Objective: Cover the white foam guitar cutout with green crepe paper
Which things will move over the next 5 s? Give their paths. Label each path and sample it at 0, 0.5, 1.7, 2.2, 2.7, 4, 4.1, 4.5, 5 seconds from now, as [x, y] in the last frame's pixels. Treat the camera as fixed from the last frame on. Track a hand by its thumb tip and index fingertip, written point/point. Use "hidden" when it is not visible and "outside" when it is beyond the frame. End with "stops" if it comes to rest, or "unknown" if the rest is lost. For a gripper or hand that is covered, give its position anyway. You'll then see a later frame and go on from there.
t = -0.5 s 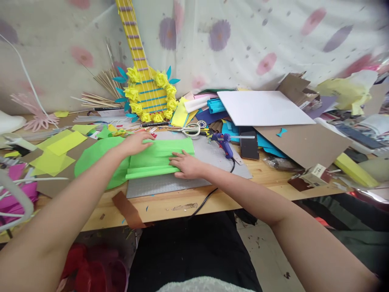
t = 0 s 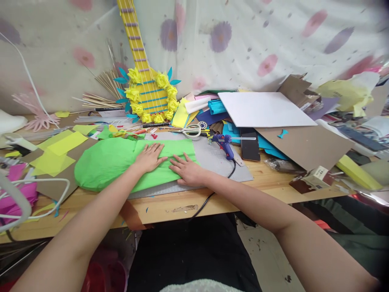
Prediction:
right hand: [176, 180]/[169, 167] [179, 181]/[171, 166] [172, 176]/[169, 165] [173, 173]/[169, 165] [186, 134]/[184, 131] [171, 164]/[169, 147] [171, 165]/[168, 148] unknown

